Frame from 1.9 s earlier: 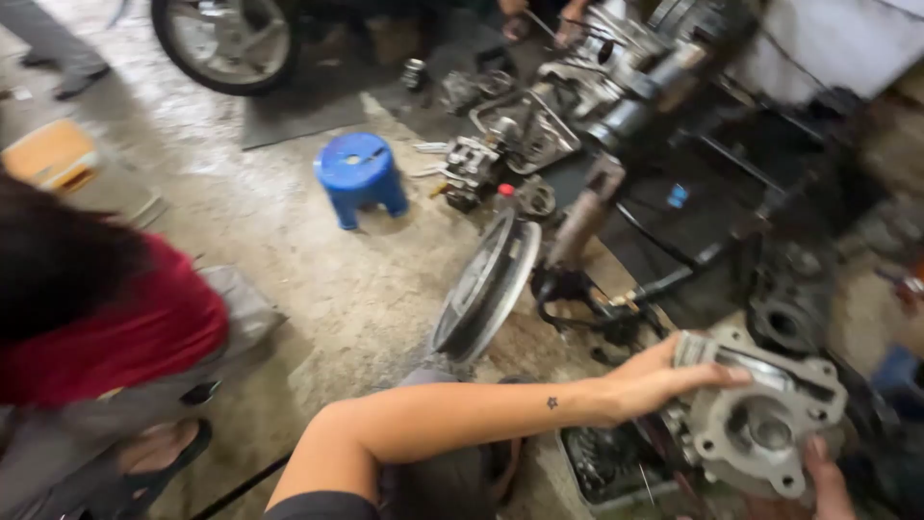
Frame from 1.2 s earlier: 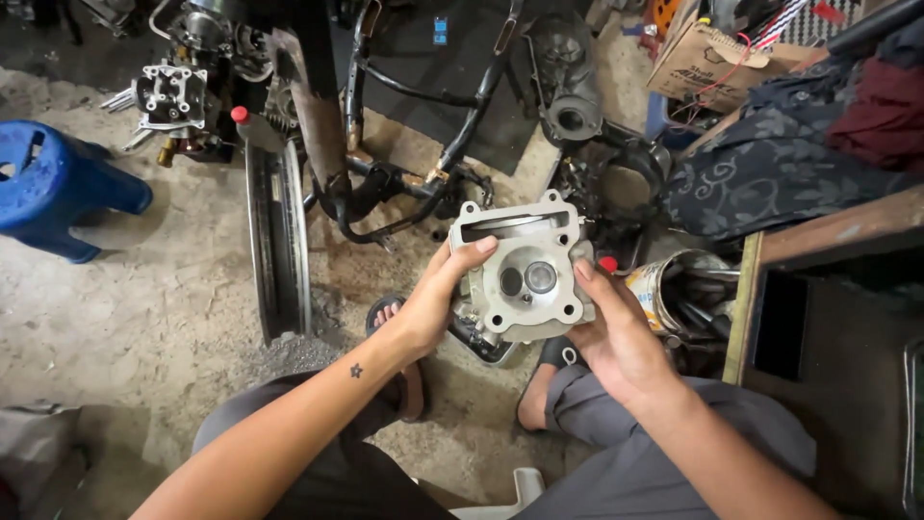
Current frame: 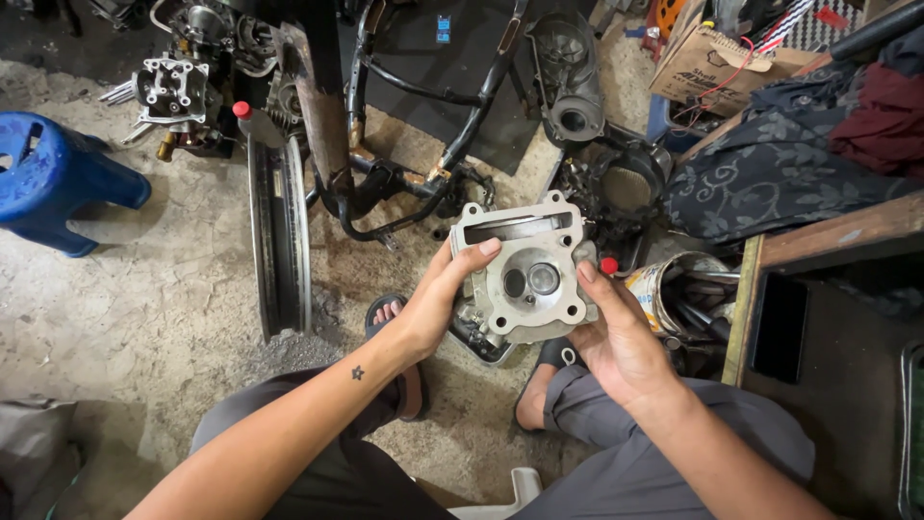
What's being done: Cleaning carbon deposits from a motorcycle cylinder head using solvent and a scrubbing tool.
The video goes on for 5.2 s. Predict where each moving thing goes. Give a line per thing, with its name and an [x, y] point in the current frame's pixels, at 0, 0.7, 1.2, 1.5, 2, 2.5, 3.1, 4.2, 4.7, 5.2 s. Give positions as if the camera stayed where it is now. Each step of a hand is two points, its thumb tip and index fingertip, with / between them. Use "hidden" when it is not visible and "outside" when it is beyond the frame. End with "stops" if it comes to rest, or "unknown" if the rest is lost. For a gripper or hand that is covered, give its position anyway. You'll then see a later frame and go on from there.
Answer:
silver motorcycle cylinder head: [525, 274] [526, 274] [525, 274] [523, 275] [523, 275] [523, 275] [523, 274] [512, 262] [391, 191] [399, 197]
black finned cooling fan: [476, 334] [476, 334] [476, 334] [476, 334] [476, 334] [476, 334] [476, 334] [476, 334] [476, 334] [481, 307]
left hand: [497, 250]/[497, 228] [502, 248]/[497, 228] [500, 248]/[496, 228] [497, 251]/[495, 230] [497, 252]/[495, 230] [498, 251]/[496, 229] [500, 251]/[497, 230] [483, 228]/[481, 211] [316, 189]/[357, 155] [324, 194]/[363, 167]
right hand: [586, 270]/[568, 265] [584, 268]/[569, 263] [584, 268]/[567, 266] [583, 268]/[567, 265] [583, 270]/[565, 264] [583, 270]/[566, 263] [583, 269]/[565, 264] [619, 237]/[566, 230] [580, 269]/[586, 265] [476, 320]/[500, 278]

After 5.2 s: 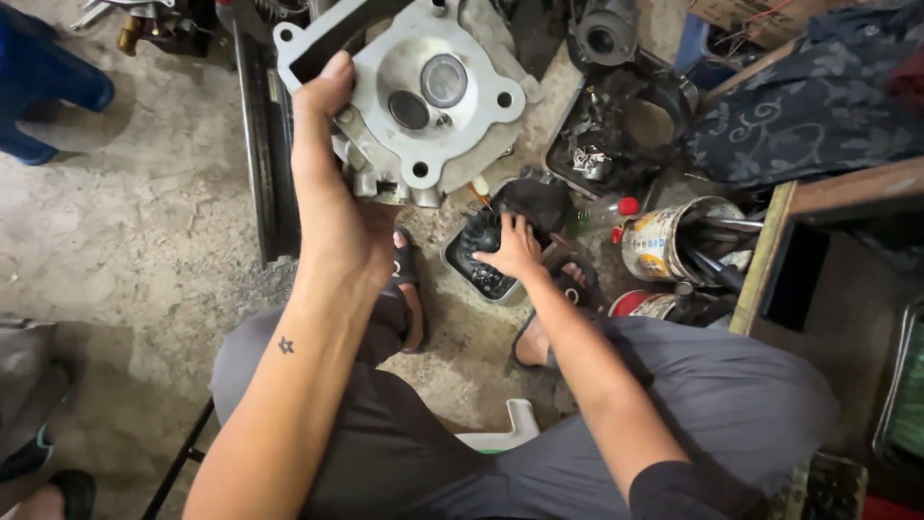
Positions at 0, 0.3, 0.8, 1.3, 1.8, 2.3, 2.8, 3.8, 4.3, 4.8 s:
silver motorcycle cylinder head: [419, 95] [405, 98] [406, 93] [415, 88] [425, 97] [438, 97] [446, 108] [515, 180] [465, 184] [482, 180]
clear plastic bottle with red cap: [599, 214] [599, 214] [599, 214] [599, 214] [599, 214] [599, 214] [610, 211] [715, 118] [629, 52] [673, 22]
thin dark-handled scrubbing brush: [545, 230] [545, 230] [545, 230] [545, 230] [545, 230] [537, 222] [571, 181] hidden hidden hidden
left hand: [329, 81]/[374, 57] [312, 83]/[360, 65] [313, 81]/[363, 61] [307, 71]/[361, 61] [331, 83]/[382, 61] [349, 84]/[395, 79] [380, 60]/[390, 82] [459, 157]/[479, 161] [411, 167]/[442, 162] [426, 164]/[454, 164]
right hand: [477, 255]/[505, 211] [485, 249]/[507, 215] [516, 155]/[539, 162] [513, 235]/[518, 237] [501, 266]/[509, 266] [566, 241]/[568, 240] [592, 196]/[627, 199] [693, 148]/[706, 96] [588, 133]/[559, 74] [594, 110]/[555, 73]

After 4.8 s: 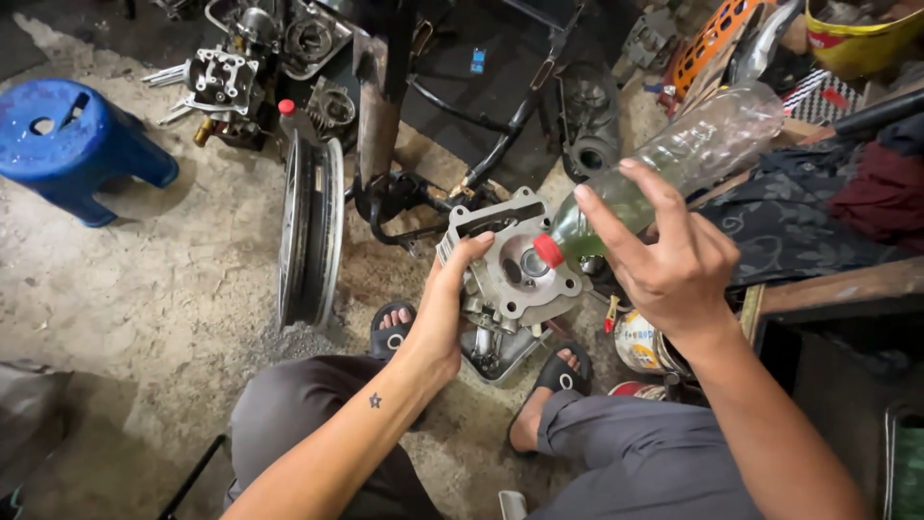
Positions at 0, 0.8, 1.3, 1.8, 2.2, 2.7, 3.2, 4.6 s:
silver motorcycle cylinder head: [515, 260] [515, 263] [518, 267] [527, 274] [522, 259] [521, 249] [527, 250] [536, 300]
clear plastic bottle with red cap: [671, 166] [615, 198] [605, 217] [607, 227] [629, 231] [615, 300] [604, 306] [604, 306]
left hand: [476, 243]/[490, 246] [474, 245]/[488, 244] [473, 249]/[505, 261] [482, 255]/[514, 267] [480, 227]/[497, 239] [480, 223]/[490, 233] [485, 220]/[501, 234] [527, 264]/[503, 255]
right hand: [608, 215]/[581, 186] [611, 210]/[584, 183] [609, 218]/[597, 178] [599, 214]/[621, 164] [621, 244]/[651, 213] [600, 305]/[623, 298] [617, 281]/[632, 276] [606, 299]/[561, 306]

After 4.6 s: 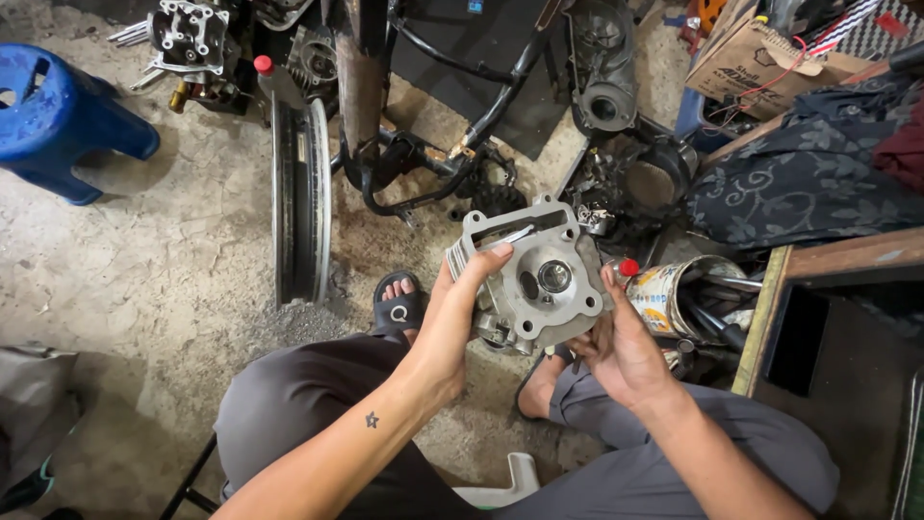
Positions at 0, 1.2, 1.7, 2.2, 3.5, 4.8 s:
silver motorcycle cylinder head: [537, 276] [537, 276] [538, 276] [533, 277] [543, 298] [544, 296]
thin dark-handled scrubbing brush: hidden hidden [681, 266] [621, 259] [625, 298] [631, 293]
left hand: [522, 243]/[498, 231] [517, 248]/[499, 236] [494, 258]/[505, 243] [494, 257]/[503, 245] [513, 274]/[511, 247] [515, 273]/[511, 243]
right hand: [615, 270]/[567, 278] [612, 272]/[571, 277] [714, 242]/[677, 227] [618, 273]/[602, 241] [606, 313]/[601, 299] [608, 312]/[605, 301]

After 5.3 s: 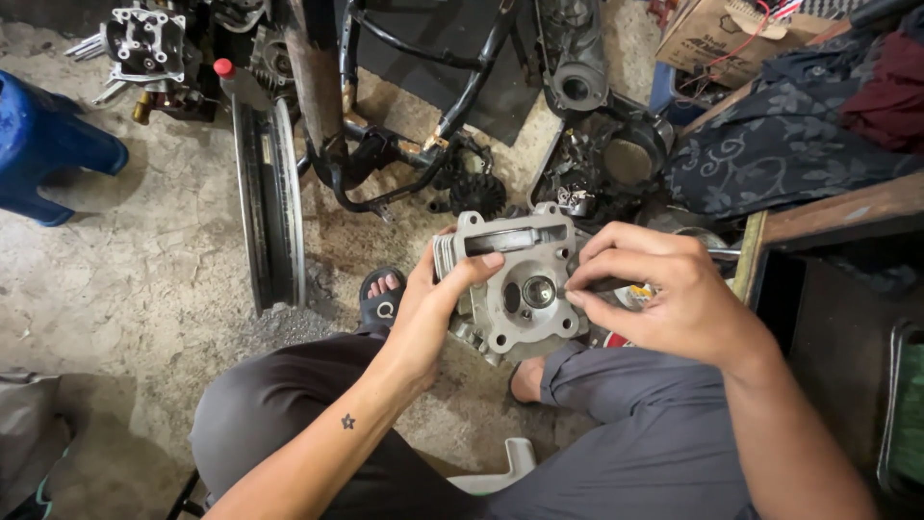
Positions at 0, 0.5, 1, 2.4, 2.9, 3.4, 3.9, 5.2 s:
silver motorcycle cylinder head: [515, 283] [520, 293] [520, 295] [496, 266] [486, 264] stops
thin dark-handled scrubbing brush: [601, 286] [603, 295] [601, 288] [587, 312] [579, 296] [571, 297] [564, 308] hidden
left hand: [485, 264]/[486, 236] [494, 273]/[481, 235] [495, 276]/[481, 232] [471, 262]/[440, 205] [467, 267]/[423, 195] [473, 267]/[420, 194] [477, 273]/[424, 196] [456, 259]/[425, 206]
right hand: [582, 297]/[576, 287] [580, 305]/[576, 292] [580, 303]/[577, 290] [569, 320]/[548, 296] [553, 316]/[535, 295] [548, 316]/[529, 298] [553, 333]/[528, 302] [571, 312]/[553, 292]

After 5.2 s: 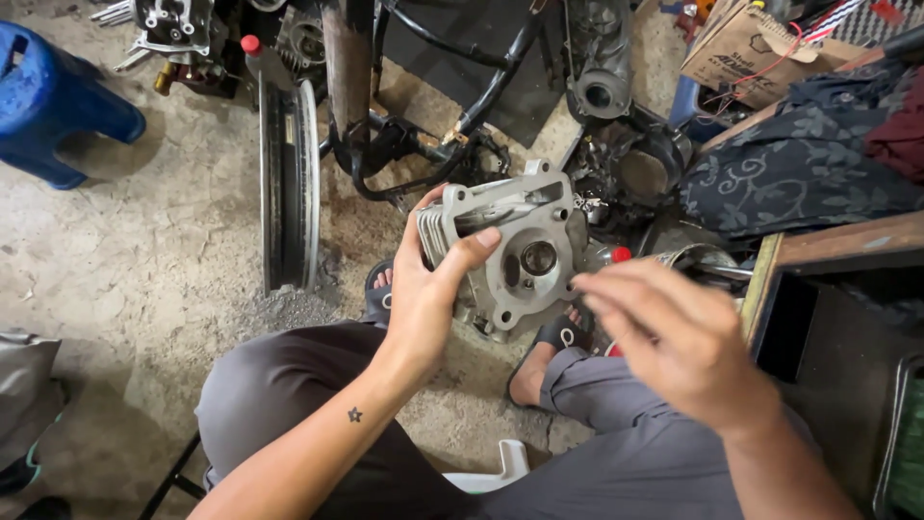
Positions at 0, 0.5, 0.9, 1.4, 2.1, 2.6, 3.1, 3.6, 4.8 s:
silver motorcycle cylinder head: [508, 251] [518, 260] [531, 277] [531, 278] [549, 289] [548, 288] [546, 288] stops
thin dark-handled scrubbing brush: hidden [628, 301] [629, 293] [642, 290] [616, 285] [612, 285] [612, 282] [626, 291] [607, 305]
left hand: [484, 244]/[452, 190] [490, 250]/[469, 199] [505, 264]/[486, 211] [493, 254]/[503, 234] [520, 267]/[513, 237] [520, 266]/[515, 238] [520, 264]/[517, 239] [519, 264]/[511, 231] [518, 262]/[516, 241]
right hand: [595, 306]/[580, 284] [593, 306]/[593, 287] [592, 300]/[596, 289] [608, 290]/[609, 274] [597, 289]/[587, 277] [596, 284]/[588, 277] [591, 287]/[579, 278] [590, 278]/[585, 274] [579, 282]/[578, 274]

